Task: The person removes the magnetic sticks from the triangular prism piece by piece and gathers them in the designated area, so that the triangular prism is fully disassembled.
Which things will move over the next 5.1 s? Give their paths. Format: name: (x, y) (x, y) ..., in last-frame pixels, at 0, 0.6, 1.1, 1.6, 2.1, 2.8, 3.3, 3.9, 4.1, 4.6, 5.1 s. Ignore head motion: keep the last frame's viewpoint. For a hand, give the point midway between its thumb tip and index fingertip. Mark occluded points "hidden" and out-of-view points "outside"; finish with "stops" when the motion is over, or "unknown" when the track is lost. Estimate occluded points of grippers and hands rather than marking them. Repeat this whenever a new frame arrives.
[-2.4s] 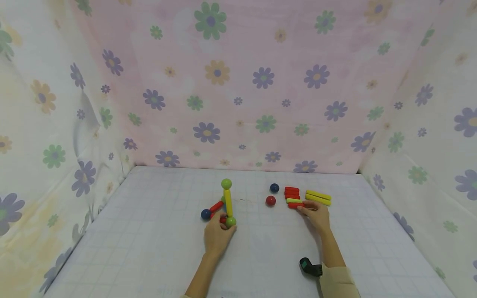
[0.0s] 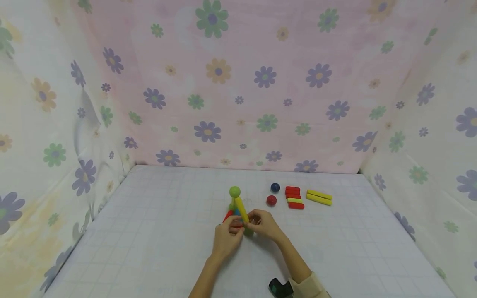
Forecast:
green magnetic ball: (249, 229) (252, 226) (254, 222) (254, 222) (255, 222) (265, 219) (280, 213) stops
green magnetic ball: (235, 192) (234, 190) (233, 191) (223, 207) (209, 219) stops
long yellow magnetic stick: (242, 210) (243, 208) (244, 208) (240, 214) (227, 216) stops
short lime magnetic stick: (233, 201) (233, 199) (232, 200) (227, 206) (221, 212) stops
left hand: (247, 225) (237, 226) (239, 228) stops
right hand: (250, 223) (252, 221) (254, 221) (253, 221) (253, 221) (265, 218) (282, 213) (281, 210) (281, 210) (282, 211) (259, 208)

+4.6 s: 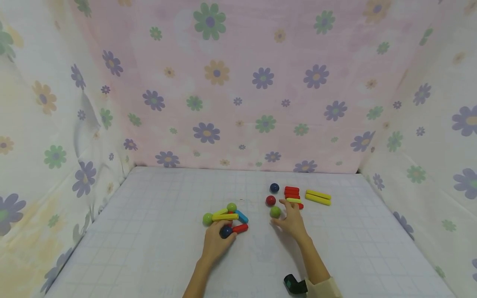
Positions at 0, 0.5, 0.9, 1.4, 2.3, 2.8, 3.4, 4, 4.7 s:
long yellow magnetic stick: (226, 217) (226, 217) (226, 216) (226, 216) (228, 216) (241, 209) (296, 202) (322, 202) (323, 204)
left hand: (238, 230) (238, 230) (238, 230) (223, 223) (218, 220) stops
right hand: (281, 211) (258, 208) (236, 217) (234, 216) (236, 216) (250, 210) (307, 203) (334, 202) (336, 204)

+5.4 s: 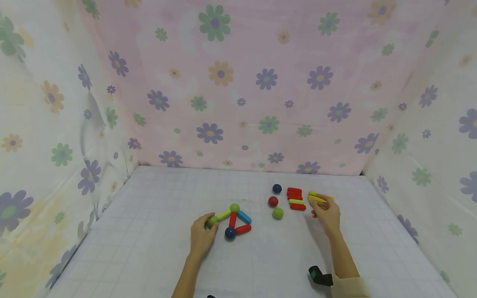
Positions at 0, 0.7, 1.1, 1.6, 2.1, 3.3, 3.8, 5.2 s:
dark blue magnetic ball: (230, 233) (230, 233) (230, 233) (232, 235) (240, 236) (251, 226) (268, 219) (284, 221)
short red magnetic stick: (244, 229) (244, 229) (243, 230) hidden hidden (251, 213) (252, 217) (252, 217)
right hand: (317, 199) (241, 225) (234, 234) (233, 237) (240, 240) (253, 225) (270, 219) (288, 221)

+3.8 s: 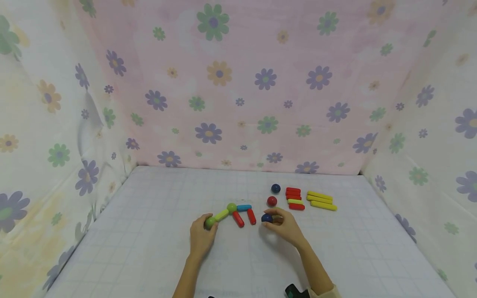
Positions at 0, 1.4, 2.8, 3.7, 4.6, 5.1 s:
green magnetic ball: (210, 223) (210, 222) (210, 223) (231, 254) stops
green magnetic ball: (232, 208) (232, 208) (232, 209) (227, 223) stops
dark blue magnetic ball: (267, 219) (283, 221) stops
short lime magnetic stick: (221, 215) (221, 215) (221, 216) (229, 237) stops
short red magnetic stick: (238, 219) (238, 219) (238, 218) (241, 221) (241, 215) (265, 200)
short light blue magnetic stick: (244, 208) (244, 208) (244, 208) (233, 211) stops
left hand: (219, 221) (218, 221) (220, 222) (229, 223) stops
right hand: (269, 219) (287, 220) (245, 221) (243, 222) (244, 217) (270, 202)

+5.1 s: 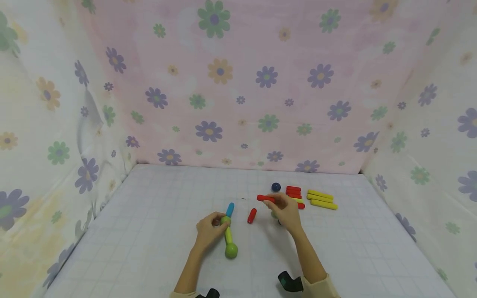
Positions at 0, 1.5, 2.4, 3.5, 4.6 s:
green magnetic ball: (232, 251) (232, 251) (224, 253) stops
short red magnetic stick: (265, 199) (299, 210) stops
short light blue magnetic stick: (230, 209) (230, 209) (234, 212) (234, 214) (239, 218)
right hand: (271, 201) (309, 209) (274, 200) (242, 214) (243, 218)

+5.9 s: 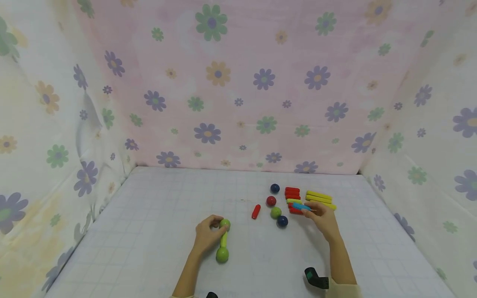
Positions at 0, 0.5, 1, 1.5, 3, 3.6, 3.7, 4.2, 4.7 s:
short red magnetic stick: (256, 212) (256, 212) (256, 212) (256, 212) (251, 212) (251, 206) (253, 204) (284, 201) (302, 207)
right hand: (308, 207) (308, 215) (311, 216) (301, 203) (252, 208) (254, 205) (257, 204) (289, 202) (309, 206)

